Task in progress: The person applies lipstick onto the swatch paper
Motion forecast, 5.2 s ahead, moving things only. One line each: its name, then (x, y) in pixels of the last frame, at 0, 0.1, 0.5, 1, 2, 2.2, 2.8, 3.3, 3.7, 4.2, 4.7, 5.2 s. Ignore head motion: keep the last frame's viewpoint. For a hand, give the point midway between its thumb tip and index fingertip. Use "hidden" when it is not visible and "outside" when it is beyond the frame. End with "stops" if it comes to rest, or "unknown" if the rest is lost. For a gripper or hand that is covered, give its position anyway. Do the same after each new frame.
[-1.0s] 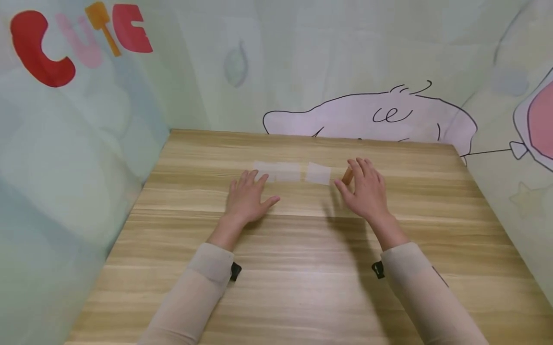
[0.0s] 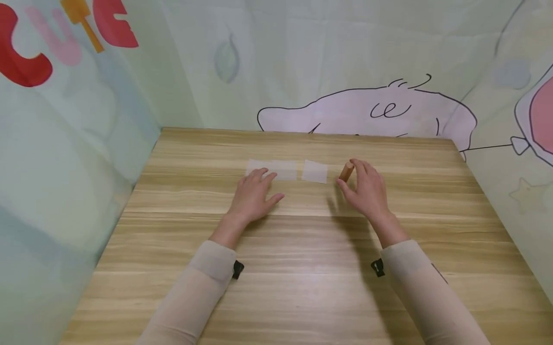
rose-gold lipstick tube: (343, 177) (343, 177) (343, 177) (343, 177) (343, 176) (343, 176) (341, 177) (333, 177) (324, 180) (319, 181) (318, 185) (315, 188)
rose-gold lipstick cap: (348, 168) (348, 168) (348, 168) (348, 168) (348, 168) (347, 168) (346, 168) (338, 169) (328, 171) (314, 174) (309, 180) (303, 184)
left hand: (270, 183) (272, 183) (282, 184) (294, 185) (307, 188) (310, 189) (312, 187) (308, 184) (303, 183) (301, 181) stops
right hand: (333, 171) (333, 171) (340, 170) (341, 172) (333, 177) (332, 178) (330, 177) (320, 180) (312, 183) (305, 184) (301, 186) (301, 188)

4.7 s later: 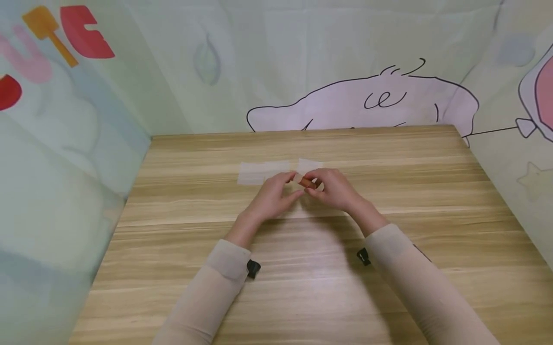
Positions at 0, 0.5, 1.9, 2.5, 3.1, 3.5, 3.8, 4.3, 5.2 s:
rose-gold lipstick tube: (311, 185) (308, 188) (301, 190) (300, 191) (298, 191) (297, 191) (296, 189) (297, 186) (296, 185)
rose-gold lipstick cap: (301, 180) (295, 185) (282, 189) (282, 191) (280, 192) (268, 191) (268, 192) (266, 192) (262, 191)
left hand: (291, 182) (290, 185) (280, 191) (279, 193) (276, 195) (266, 193) (265, 193) (261, 194) (256, 194)
right hand: (294, 187) (293, 189) (284, 191) (283, 193) (281, 195) (288, 193) (287, 191) stops

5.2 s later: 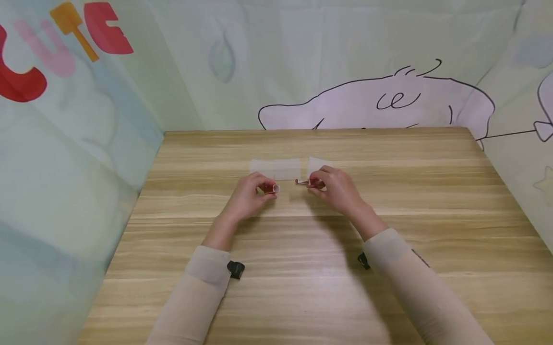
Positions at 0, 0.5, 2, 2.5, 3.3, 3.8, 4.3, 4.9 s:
rose-gold lipstick cap: (273, 189) (267, 188) (241, 193) (231, 192) (215, 194) stops
left hand: (267, 192) (259, 192) (238, 196) (229, 196) (214, 197) (213, 198) (214, 191) (227, 184)

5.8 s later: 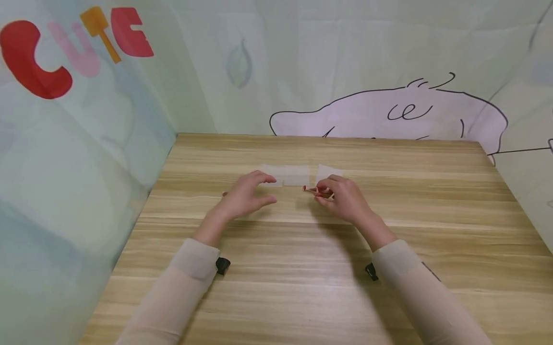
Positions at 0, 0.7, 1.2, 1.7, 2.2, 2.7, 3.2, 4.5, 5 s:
rose-gold lipstick tube: (314, 191) (312, 193) (310, 194) (308, 195) (307, 195) (305, 194) (304, 193) (302, 189) (302, 188)
left hand: (266, 190) (278, 193) (282, 194) (287, 194) (291, 195) (292, 194) (291, 193) stops
right hand: (305, 194) (303, 195) (300, 197) (299, 198) (298, 197) (296, 195) (295, 195) (292, 194) (290, 192)

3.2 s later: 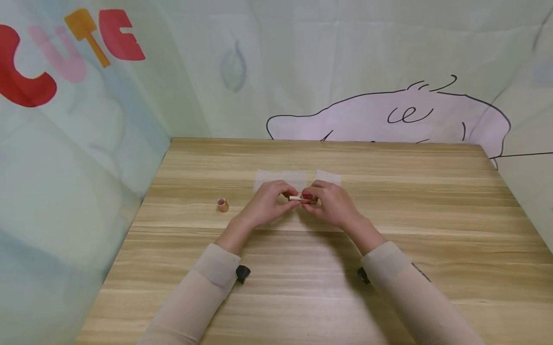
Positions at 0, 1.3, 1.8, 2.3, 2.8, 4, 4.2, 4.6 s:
rose-gold lipstick tube: (302, 199) (300, 196) (299, 194) (298, 194) (303, 192) (303, 179) stops
left hand: (289, 200) (287, 198) (286, 197) (285, 196) (278, 193) (257, 200) (258, 203) (258, 205)
right hand: (293, 201) (290, 200) (288, 199) (286, 198) (288, 195) (289, 181) stops

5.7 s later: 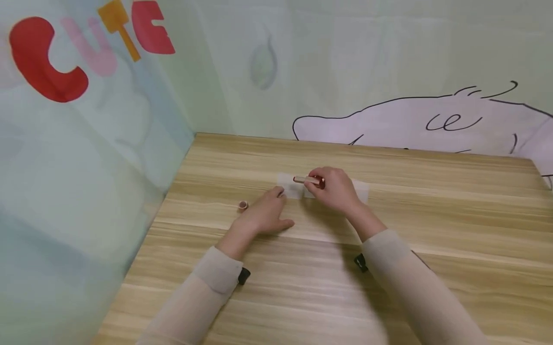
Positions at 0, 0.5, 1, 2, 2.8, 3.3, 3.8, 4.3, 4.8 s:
rose-gold lipstick tube: (308, 181) (302, 180) (300, 179) (299, 182) (298, 189) (298, 189) (313, 175) (327, 172) (334, 172)
left hand: (279, 207) (279, 209) (278, 208) (278, 210) (278, 210) (279, 210) (289, 203) (299, 206) (308, 208)
right hand: (297, 181) (291, 182) (286, 180) (285, 183) (285, 189) (285, 188) (297, 177) (310, 172) (316, 171)

